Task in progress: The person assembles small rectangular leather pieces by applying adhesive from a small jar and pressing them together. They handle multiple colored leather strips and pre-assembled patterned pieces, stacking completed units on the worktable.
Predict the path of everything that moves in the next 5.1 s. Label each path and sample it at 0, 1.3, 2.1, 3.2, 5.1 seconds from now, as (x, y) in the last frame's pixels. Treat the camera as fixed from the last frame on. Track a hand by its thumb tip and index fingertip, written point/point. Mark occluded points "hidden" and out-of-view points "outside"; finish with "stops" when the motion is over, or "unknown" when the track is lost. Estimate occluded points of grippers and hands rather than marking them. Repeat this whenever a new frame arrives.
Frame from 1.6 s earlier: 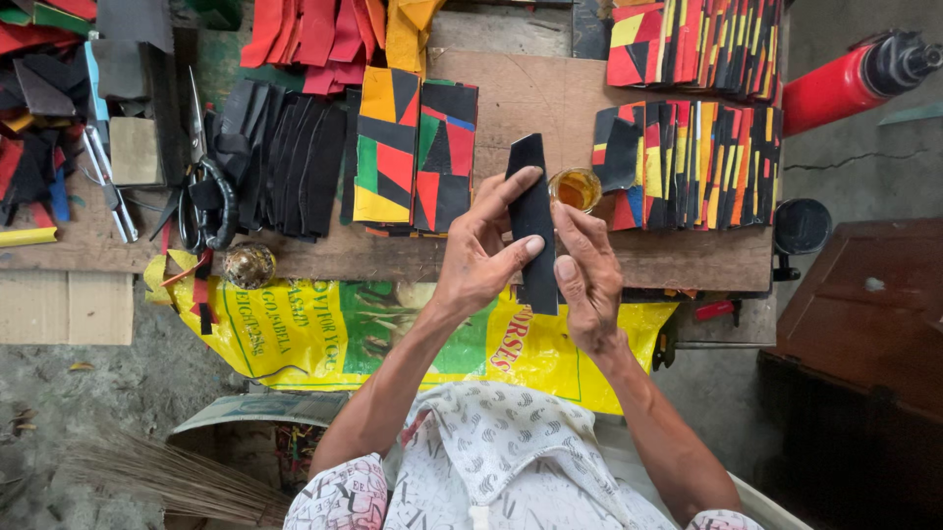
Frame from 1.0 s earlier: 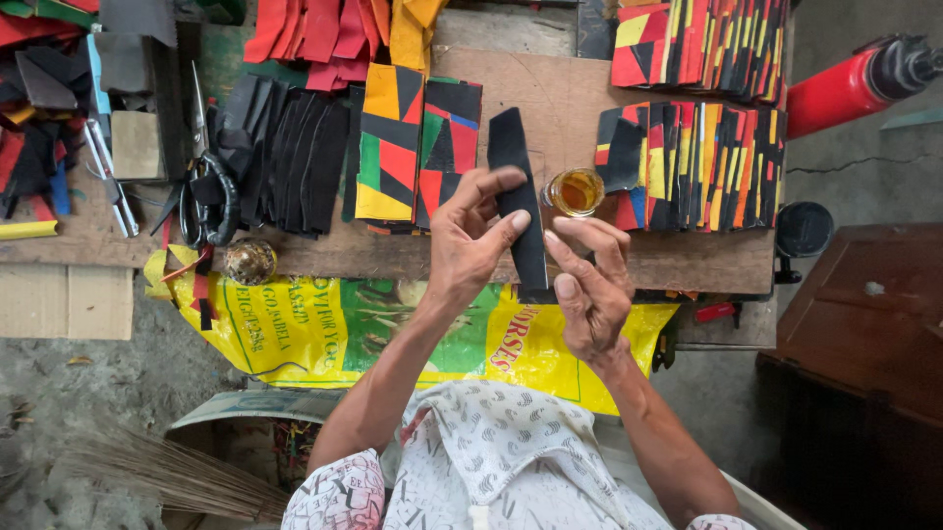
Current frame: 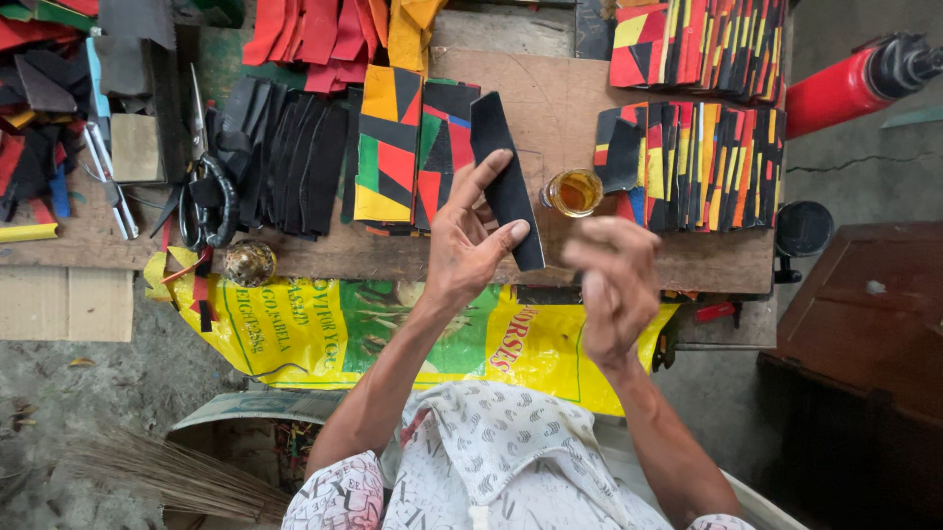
black leather strip: (507, 183) (501, 170) (538, 232) (536, 202) (645, 14)
left hand: (529, 228)/(507, 153) (528, 220)/(496, 141) (535, 256)/(539, 189) (544, 222)/(525, 148) outside
right hand: (588, 270)/(573, 242) (560, 268)/(546, 232) (605, 242)/(598, 189) (564, 316)/(562, 254) (625, 215)/(619, 188)

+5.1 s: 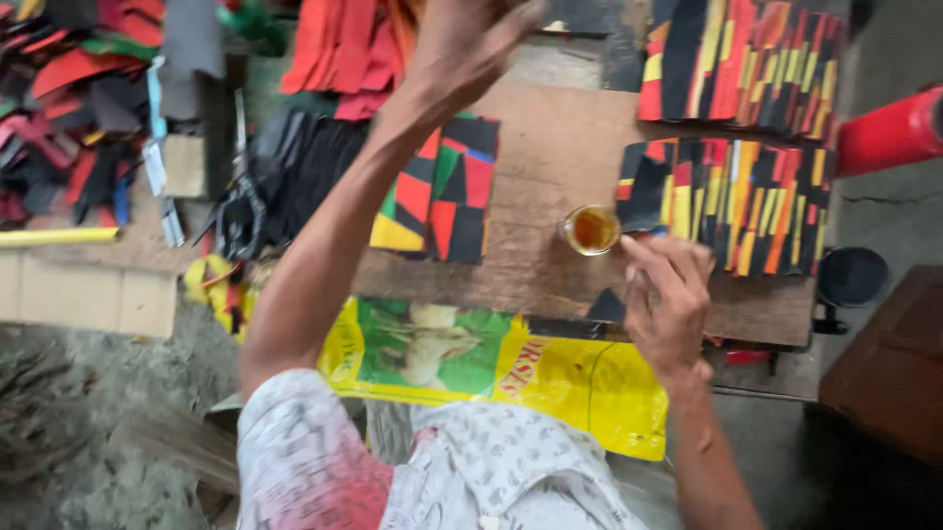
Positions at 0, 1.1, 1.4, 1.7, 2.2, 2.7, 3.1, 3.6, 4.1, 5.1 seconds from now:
multicolored patchwork leather rectangle: (408, 199) (408, 199) (399, 182) (383, 176) (394, 250) (455, 268) (518, 300) (524, 310) (529, 310) (524, 296)
left hand: (490, 43)/(493, 10) (391, 258)/(394, 243) (387, 252)/(388, 240) (362, 233)/(362, 217) (431, 226)/(439, 226) (481, 224)/(505, 243) (531, 302)/(534, 234) (544, 313)/(542, 238) (547, 314)/(547, 242) (542, 297)/(537, 223)
right hand: (631, 270)/(625, 244) (616, 265)/(588, 245) (622, 269)/(596, 255) (625, 267)/(595, 253) (626, 264)/(593, 249) (627, 262)/(593, 252) (582, 282)/(590, 237) (571, 288)/(575, 244) (577, 286)/(589, 236) (561, 319)/(559, 277)

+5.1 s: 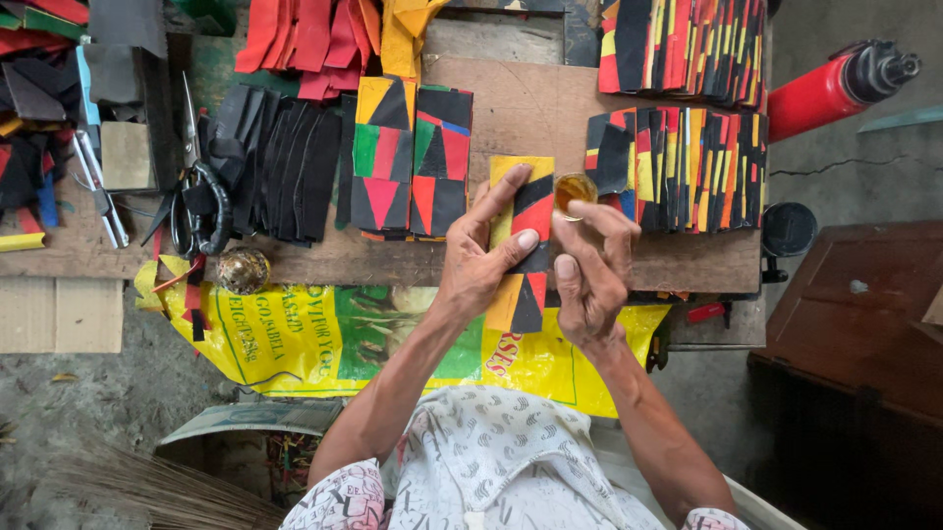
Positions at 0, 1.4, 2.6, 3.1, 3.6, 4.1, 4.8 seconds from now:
multicolored patchwork leather rectangle: (519, 243) (506, 218) (509, 187) (500, 179) (510, 243) (509, 201) outside
left hand: (538, 239)/(525, 170) (517, 213)/(507, 190) (533, 240)/(519, 171) (524, 230)/(509, 168) (494, 258)/(533, 220) (501, 186)/(551, 195) outside
right hand: (561, 255)/(555, 216) (586, 225)/(581, 208) (548, 272)/(548, 225) (553, 289)/(547, 259) (625, 212)/(649, 157) (628, 212)/(651, 168) (606, 227)/(581, 205)

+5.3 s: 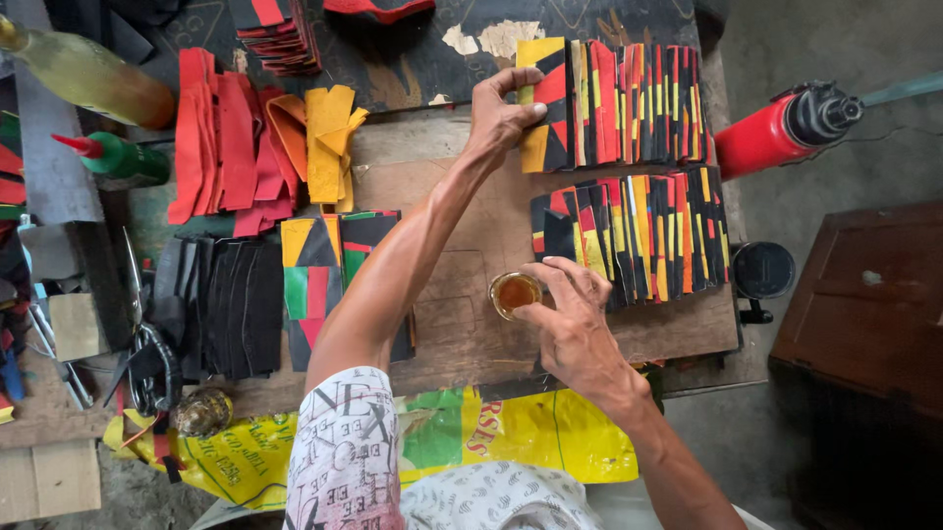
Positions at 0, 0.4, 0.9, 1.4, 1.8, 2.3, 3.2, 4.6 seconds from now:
black leather strip: hidden hidden hidden (258, 287) (258, 287) (229, 319) (476, 398) (463, 370)
left hand: (541, 108)/(540, 75) (545, 108)/(543, 77) (483, 78)/(468, 57) (244, 336)/(226, 323) (260, 344)/(243, 334) (207, 382)/(203, 372) (465, 423)/(453, 347) (461, 395)/(439, 320)
right hand: (547, 326)/(519, 311) (549, 323)/(521, 309) (537, 335)/(512, 311) (520, 325)/(508, 314) (514, 326)/(504, 313) (516, 320)/(506, 310) (492, 369)/(488, 321) (486, 410)/(470, 367)

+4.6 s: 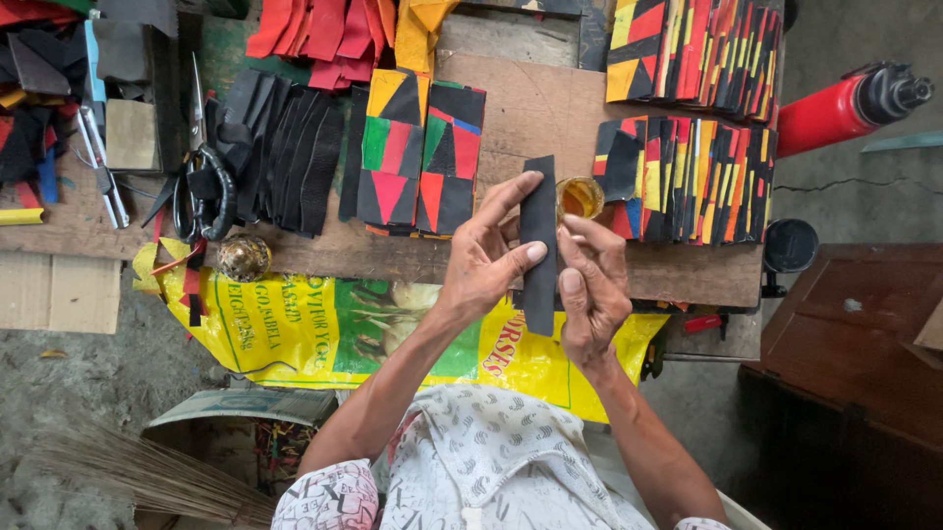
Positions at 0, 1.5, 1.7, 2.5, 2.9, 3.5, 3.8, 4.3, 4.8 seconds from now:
black leather strip: (538, 244) (538, 206) (537, 207) (527, 195) (534, 193) (549, 206) (538, 196) (521, 181) (515, 179)
left hand: (546, 253)/(538, 180) (542, 249)/(536, 185) (544, 246)/(538, 180) (527, 239)/(522, 183) (533, 247)/(532, 182) (546, 266)/(550, 195) (542, 255)/(539, 185) (535, 243)/(519, 167) (530, 236)/(515, 165)
right hand: (571, 268)/(563, 226) (577, 259)/(573, 208) (569, 266)/(563, 216) (587, 236)/(585, 221) (585, 229)/(596, 206) (573, 246)/(577, 190) (564, 264)/(563, 210) (550, 278)/(547, 241) (547, 281)/(546, 248)

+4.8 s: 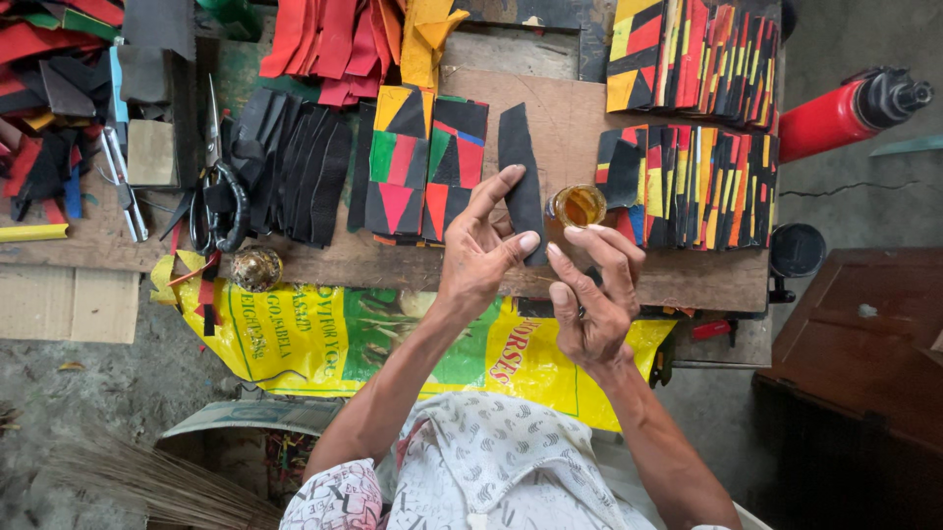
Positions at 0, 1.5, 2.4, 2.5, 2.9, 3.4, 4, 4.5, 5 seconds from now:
black leather strip: (520, 184) (518, 183) (543, 246) (547, 251) (546, 251) (525, 197) (632, 35) (654, 57) (642, 73)
left hand: (536, 239)/(519, 170) (530, 232)/(514, 174) (540, 267)/(552, 210) (541, 271)/(555, 216) (543, 269)/(554, 213) (535, 216)/(524, 159) (637, 30)/outside (651, 64)/(664, 15) (657, 18)/outside
right hand: (553, 281)/(551, 249) (566, 302)/(549, 271) (577, 253)/(577, 208) (586, 241)/(593, 192) (583, 248)/(594, 191) (551, 304)/(553, 255) (664, 244)/(675, 209) (665, 236)/(679, 201) (638, 242)/(649, 210)

